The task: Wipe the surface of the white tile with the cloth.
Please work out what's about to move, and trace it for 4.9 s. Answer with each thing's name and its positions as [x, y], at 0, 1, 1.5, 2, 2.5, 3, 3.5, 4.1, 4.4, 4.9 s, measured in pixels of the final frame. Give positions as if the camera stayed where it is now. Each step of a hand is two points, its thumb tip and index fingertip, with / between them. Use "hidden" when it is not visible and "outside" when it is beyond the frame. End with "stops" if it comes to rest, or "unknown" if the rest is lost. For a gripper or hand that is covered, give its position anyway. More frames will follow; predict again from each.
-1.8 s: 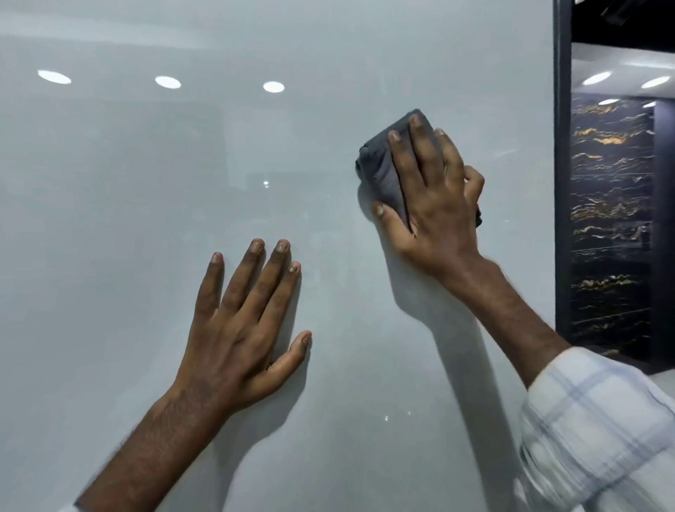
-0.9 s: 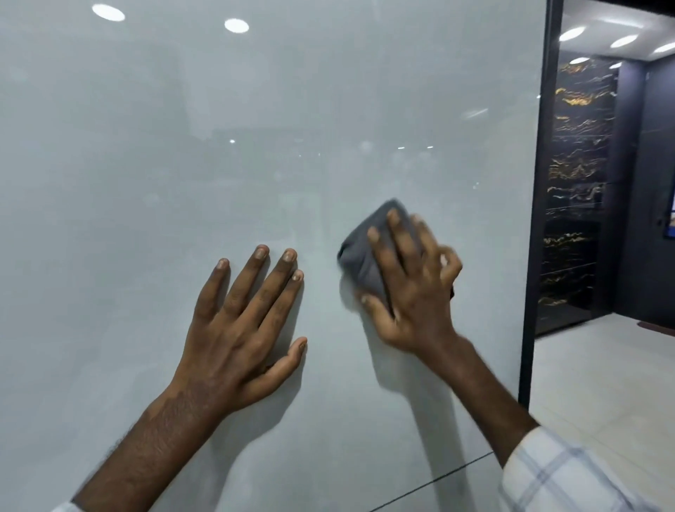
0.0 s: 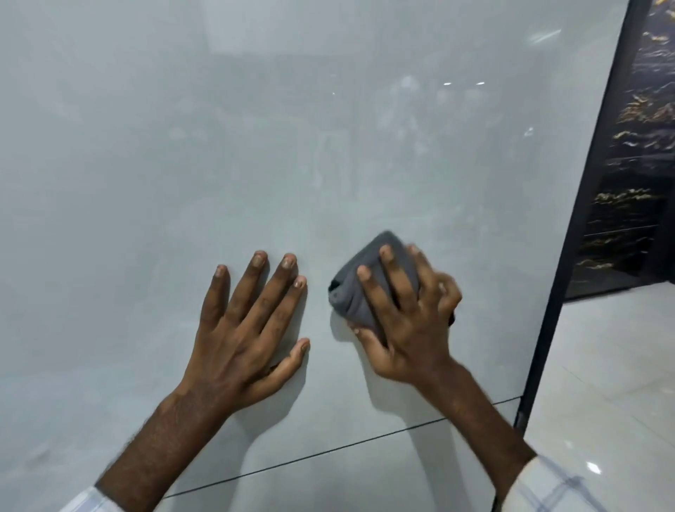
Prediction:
folded dark gray cloth: [382, 284] [381, 371] [359, 418] [372, 342] [384, 294] [367, 313] [291, 420] [342, 339] [295, 440] [351, 271]
left hand: [297, 323]/[288, 264] [263, 381]/[262, 327] [264, 384]/[268, 337] [263, 381]/[269, 341] [262, 381]/[268, 341] [218, 353]/[209, 302] [220, 353]/[207, 301] [219, 353]/[207, 303] [220, 355]/[208, 304] [215, 341]/[211, 295]
right hand: [360, 298]/[372, 240] [346, 365]/[392, 326] [322, 415]/[371, 385] [325, 359]/[378, 323] [350, 310]/[389, 250] [343, 321]/[385, 261] [282, 446]/[265, 402] [319, 361]/[340, 313] [301, 457]/[263, 426] [323, 290]/[354, 236]

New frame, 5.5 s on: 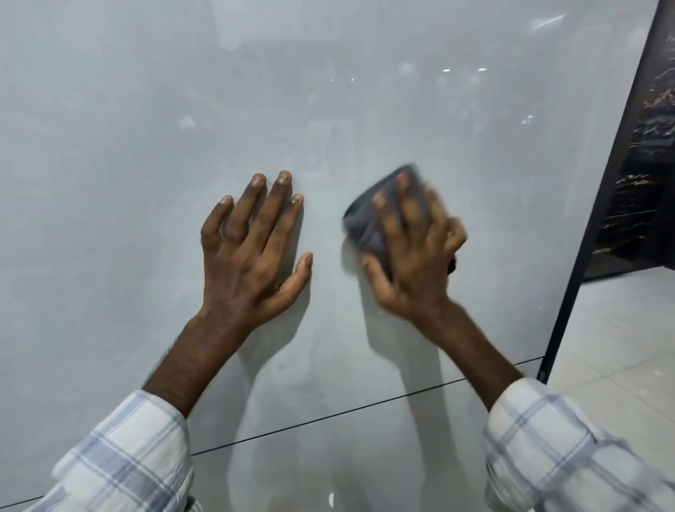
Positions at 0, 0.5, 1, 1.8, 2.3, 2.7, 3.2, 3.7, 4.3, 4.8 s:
folded dark gray cloth: [393, 219] [408, 137] [372, 135] outside outside outside outside outside outside outside
left hand: [301, 244]/[285, 191] [276, 144]/[243, 57] [278, 149]/[251, 67] [261, 27]/outside outside outside outside outside outside outside
right hand: [364, 246]/[379, 191] [368, 178]/[383, 112] [351, 168]/[346, 96] outside outside outside outside outside outside outside

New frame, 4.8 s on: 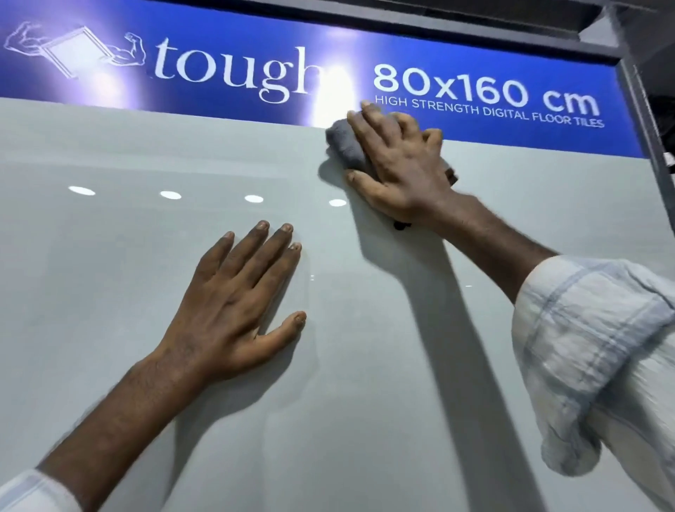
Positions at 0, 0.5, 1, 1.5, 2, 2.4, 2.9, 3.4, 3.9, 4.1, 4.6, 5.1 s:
folded dark gray cloth: [377, 162] [365, 223] [383, 247] [403, 252] [415, 288] [411, 333] [419, 354] [412, 369] [403, 414] [419, 347] [413, 383] [411, 444]
left hand: [294, 308]/[286, 241] [295, 347]/[281, 280] [294, 364]/[282, 294] [274, 410]/[276, 332] [273, 416]/[270, 339] [258, 465]/[263, 381] [256, 490]/[258, 406] [257, 491]/[256, 407] [258, 493]/[255, 406] [257, 490]/[254, 404] [258, 490]/[253, 403] outside
right hand: [351, 172]/[356, 114] [354, 257]/[340, 196] [370, 280]/[351, 220] [383, 271]/[380, 211] [391, 310]/[400, 245] [390, 362]/[385, 296] [397, 373]/[401, 306] [389, 401]/[390, 332] [384, 427]/[388, 356] [379, 380]/[400, 312] [379, 409]/[401, 339] [373, 485]/[393, 408]

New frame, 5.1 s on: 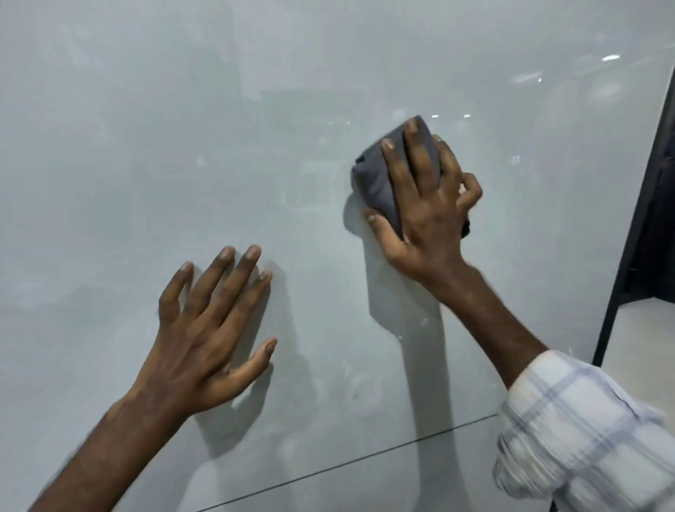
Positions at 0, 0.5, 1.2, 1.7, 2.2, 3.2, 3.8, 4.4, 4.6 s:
folded dark gray cloth: [404, 177] [382, 241] [372, 267] [359, 309] [345, 389] [320, 413] [303, 450] [262, 459] [292, 371]
left hand: [263, 326]/[254, 266] [261, 337]/[249, 280] [262, 365]/[249, 310] [259, 373]/[247, 323] [246, 401]/[239, 347] [240, 408]/[232, 361] [216, 450]/[213, 397] [180, 437]/[177, 385] [186, 430]/[180, 384]
right hand: [369, 213]/[391, 148] [363, 260]/[374, 207] [340, 303]/[358, 251] [341, 326]/[354, 281] [334, 397]/[344, 351] [319, 420]/[312, 382] [294, 468]/[285, 426] [258, 461]/[231, 432] [273, 389]/[275, 349]

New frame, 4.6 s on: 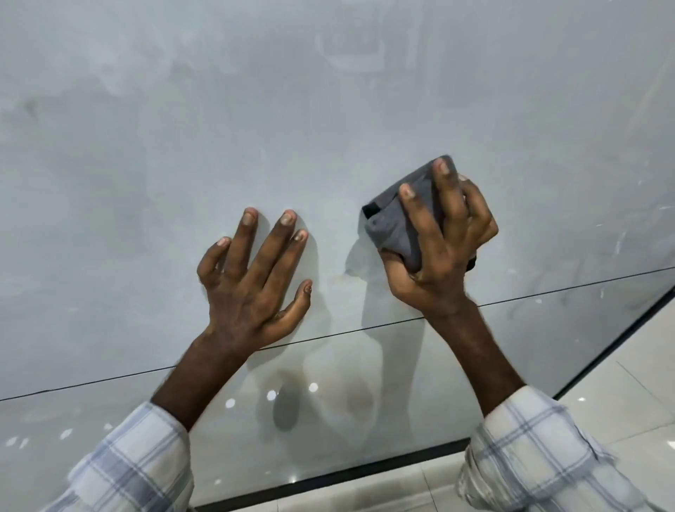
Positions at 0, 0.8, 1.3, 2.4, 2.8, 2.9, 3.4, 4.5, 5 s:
folded dark gray cloth: [418, 214] [410, 214] [445, 139] [428, 48] outside outside outside hidden hidden
left hand: [297, 270]/[290, 221] [292, 204]/[274, 132] [296, 206]/[285, 140] [289, 82]/outside outside outside unknown
right hand: [388, 235]/[402, 187] [378, 240]/[382, 193] [399, 169]/[432, 91] [407, 80]/outside outside [428, 1]/outside outside unknown

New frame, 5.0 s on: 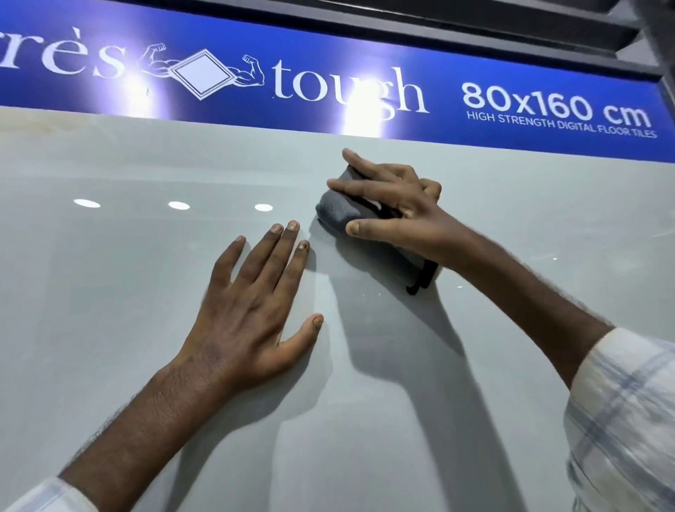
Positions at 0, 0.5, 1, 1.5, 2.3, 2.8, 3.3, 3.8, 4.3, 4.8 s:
folded dark gray cloth: [371, 217] [349, 183] [358, 155] [320, 197] [345, 262] [374, 260] [395, 253] [384, 312] [368, 411] [375, 477]
left hand: [309, 307]/[293, 238] [291, 303]/[284, 237] [262, 311]/[256, 243] [258, 315]/[252, 247] [257, 374]/[245, 300] [257, 397]/[245, 320] [255, 405]/[244, 327] [244, 478]/[237, 387] [246, 506]/[233, 411] outside
right hand: [347, 225]/[330, 181] [315, 182]/[309, 135] [324, 135]/[333, 97] [283, 211]/[279, 152] [319, 297]/[303, 232] [348, 266]/[346, 205] [362, 255]/[373, 195] [344, 338]/[353, 271] [328, 439]/[335, 361] outside/[336, 470]

